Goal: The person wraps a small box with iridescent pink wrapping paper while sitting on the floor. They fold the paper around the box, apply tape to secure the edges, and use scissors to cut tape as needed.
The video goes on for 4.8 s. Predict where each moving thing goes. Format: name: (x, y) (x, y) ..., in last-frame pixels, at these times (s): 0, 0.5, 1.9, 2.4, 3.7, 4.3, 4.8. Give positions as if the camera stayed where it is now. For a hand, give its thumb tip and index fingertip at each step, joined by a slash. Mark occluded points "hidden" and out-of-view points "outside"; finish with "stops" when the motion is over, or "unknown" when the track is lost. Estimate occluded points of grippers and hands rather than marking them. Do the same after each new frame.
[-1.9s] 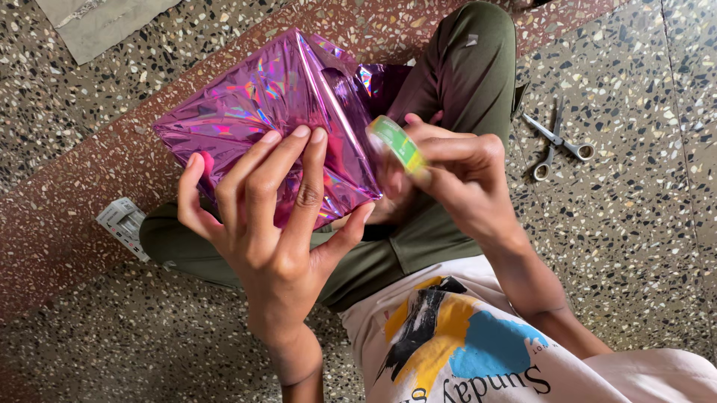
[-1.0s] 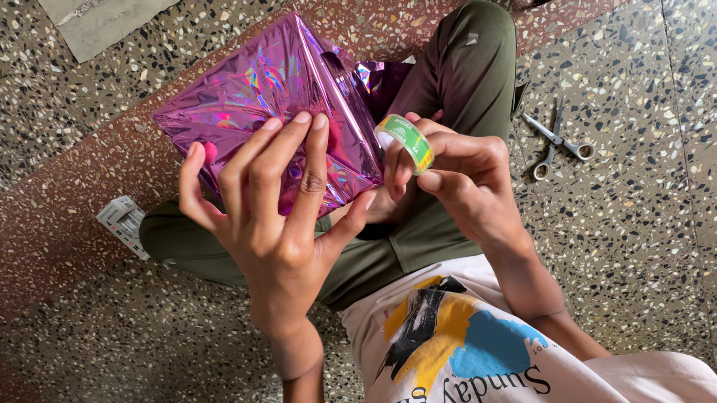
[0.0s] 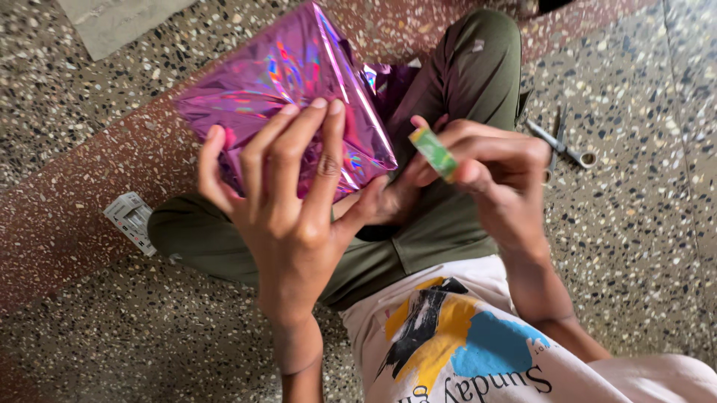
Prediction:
clear tape roll with green and yellow core: (434, 153) (485, 82) hidden hidden (451, 148) (438, 153) (433, 176)
left hand: (387, 165)/(337, 108) (395, 174)/(341, 109) (372, 153)/(329, 112) (375, 155)/(331, 112) (428, 193)/(345, 118) (419, 180)/(343, 108) (384, 134)/(337, 84)
right hand: (453, 172)/(427, 172) (513, 103)/(491, 92) outside/(516, 381) outside/(509, 349) (447, 171)/(466, 111) (433, 176)/(447, 114) (427, 193)/(433, 134)

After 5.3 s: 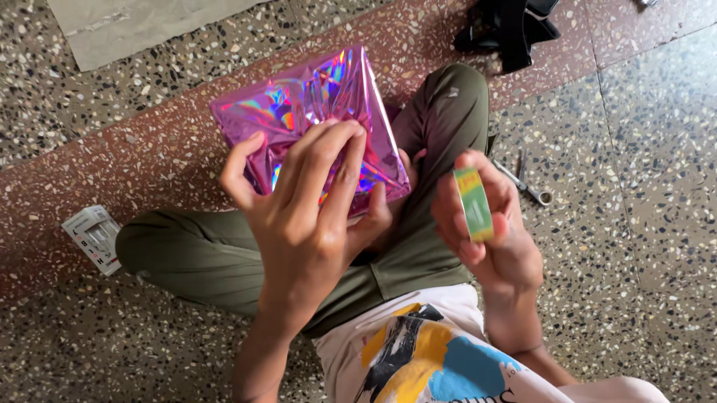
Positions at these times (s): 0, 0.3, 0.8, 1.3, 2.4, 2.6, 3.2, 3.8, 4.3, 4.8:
box wrapped in iridescent pink paper: (314, 121) (303, 131) (303, 130) (303, 130) (306, 139) (306, 140) (303, 137) (300, 125) (299, 112) (282, 110)
clear tape roll with green and yellow core: (474, 205) hidden hidden hidden hidden hidden hidden (449, 181) (454, 183) (449, 171)
left hand: (371, 177)/(357, 138) (362, 182)/(348, 145) (361, 184)/(350, 148) (359, 185)/(350, 148) (358, 192)/(350, 149) (357, 197)/(349, 155) (355, 192)/(347, 153) (355, 174)/(347, 142) (352, 155)/(337, 130) (441, 196)/(432, 170)
right hand: (507, 228)/(458, 171) outside/(526, 341) outside/(570, 328) outside/(569, 331) outside/(538, 348) outside/(531, 350) (548, 389)/(468, 282) (472, 206)/(432, 159) (487, 185)/(435, 159) (470, 189)/(448, 142)

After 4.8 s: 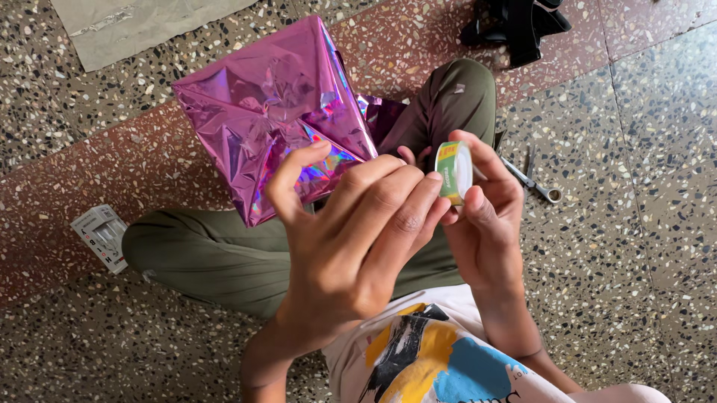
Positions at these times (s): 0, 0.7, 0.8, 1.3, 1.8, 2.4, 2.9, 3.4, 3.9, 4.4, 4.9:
clear tape roll with green and yellow core: (454, 172) (446, 180) (447, 188) (448, 216) (462, 203) (464, 198) (454, 198) (498, 256) (459, 241) (439, 252) (432, 261)
left hand: (442, 201)/(431, 175) (411, 216)/(422, 210) (412, 203)/(420, 219) (386, 193)/(377, 189) (388, 198)/(386, 192) (419, 208)/(421, 163) (420, 212)/(417, 177) (402, 230)/(426, 185) (402, 247)/(386, 207) (396, 273)/(385, 226) (387, 301)/(401, 246)
right hand: (477, 190)/(456, 139) (447, 203)/(466, 154) (449, 207)/(466, 161) (478, 222)/(436, 186) (484, 191)/(439, 182) (486, 190)/(449, 167) (475, 191)/(442, 170) (509, 245)/(429, 189) (445, 235)/(400, 220) (430, 243)/(434, 246) (408, 255)/(394, 269)

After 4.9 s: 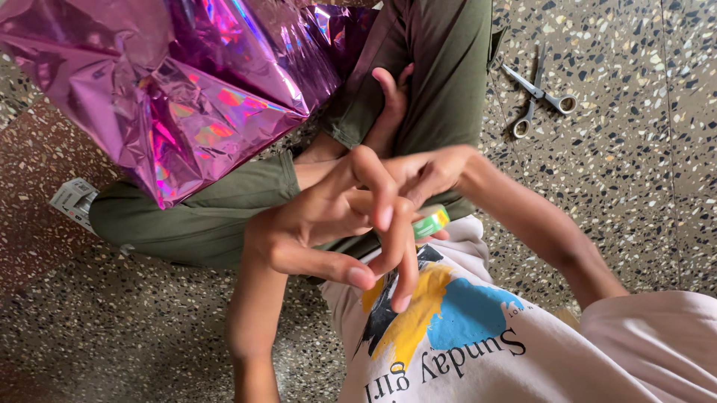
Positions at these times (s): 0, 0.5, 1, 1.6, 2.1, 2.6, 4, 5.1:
clear tape roll with green and yellow core: (428, 223) (377, 173) (349, 171) (372, 162) (397, 148) (413, 164) (407, 158) (388, 149)
grey-handled scissors: (538, 93) (538, 93) (547, 88) (542, 93) (482, 277) (442, 280) (429, 263) (426, 268)
left hand: (368, 283)/(376, 220) (338, 281)/(341, 197) (330, 267)/(343, 163) (335, 257)/(343, 166) (359, 263)/(368, 176) (353, 293)/(376, 209) (356, 275)/(379, 195) (337, 279)/(354, 191)
right hand: (405, 214)/(393, 230) (550, 113)/(565, 98) (525, 126)/(561, 107) (533, 119)/(538, 113) (527, 322)/(462, 280) (497, 322)/(446, 294) (465, 286)/(434, 276) (464, 302)/(434, 285)

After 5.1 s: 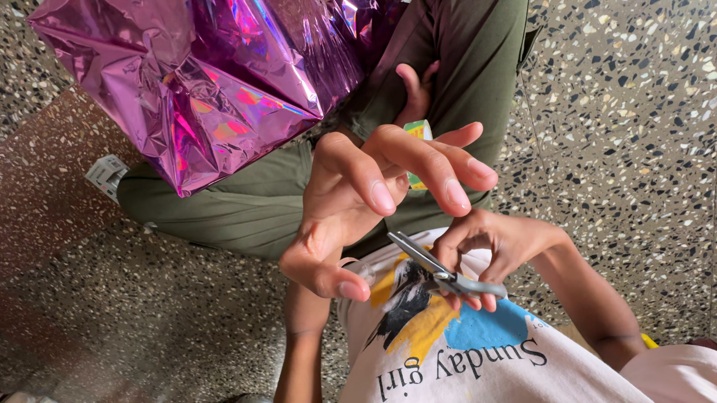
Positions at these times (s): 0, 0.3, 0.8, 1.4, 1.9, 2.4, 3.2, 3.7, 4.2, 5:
clear tape roll with green and yellow core: (418, 156) (420, 155) (427, 157) (419, 153) (409, 147) (384, 147) (391, 149) (396, 141) (402, 162) (401, 160)
grey-handled scissors: (446, 276) (439, 297) (437, 293) (447, 282) (495, 169) (515, 92) (494, 69) (540, 134) (501, 201) (521, 73)
left hand: (356, 285)/(381, 200) (357, 287)/(388, 197) (374, 281)/(403, 197) (392, 287)/(399, 185) (395, 298)/(396, 182) (384, 295)/(365, 187) (394, 290)/(390, 191) (388, 261)/(396, 171) (390, 222)/(406, 166) (405, 189)/(391, 161)
right hand: (479, 309)/(449, 289) (500, 336)/(444, 308) (483, 323)/(445, 299) (474, 303)/(457, 290) (500, 197)/(486, 179) (514, 137)/(555, 90) (489, 128)/(547, 41) (535, 184)/(590, 127) (574, 274)/(487, 210) (548, 113)/(545, 106)

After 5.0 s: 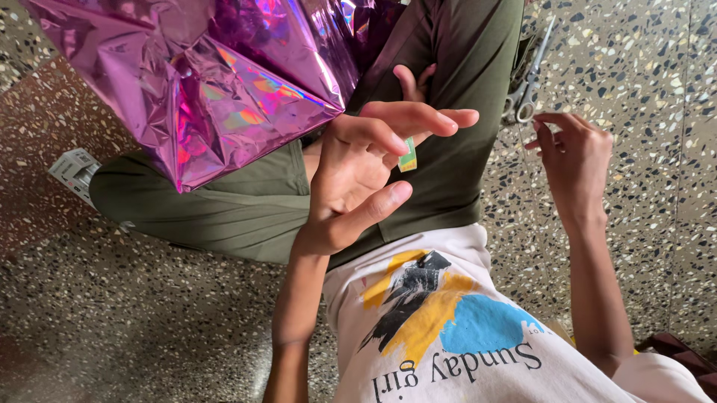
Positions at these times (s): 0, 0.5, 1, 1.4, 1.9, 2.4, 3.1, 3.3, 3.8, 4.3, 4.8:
clear tape roll with green and yellow core: (407, 156) (422, 166) (414, 170) (412, 166) (441, 173) (469, 162) (465, 156) (453, 153) (487, 181) (439, 188) (443, 155)
left hand: (407, 185)/(398, 156) (424, 215)/(421, 172) (426, 217)/(424, 174) (428, 187)/(433, 172) (440, 199)/(477, 207) (466, 194)/(483, 164) (464, 198)/(467, 171) (456, 188)/(449, 163) (430, 179)/(422, 179) (337, 196)/(332, 216) (260, 185)/(253, 197)
right hand: (536, 120)/(534, 113) (436, 167)/(439, 121) (432, 154)/(440, 140) (443, 151)/(438, 125) (434, 207)/(435, 131) (465, 198)/(460, 126) (456, 184)/(466, 115) (444, 184)/(456, 113) (478, 180)/(511, 168) (435, 217)/(463, 182) (447, 149)/(493, 118)

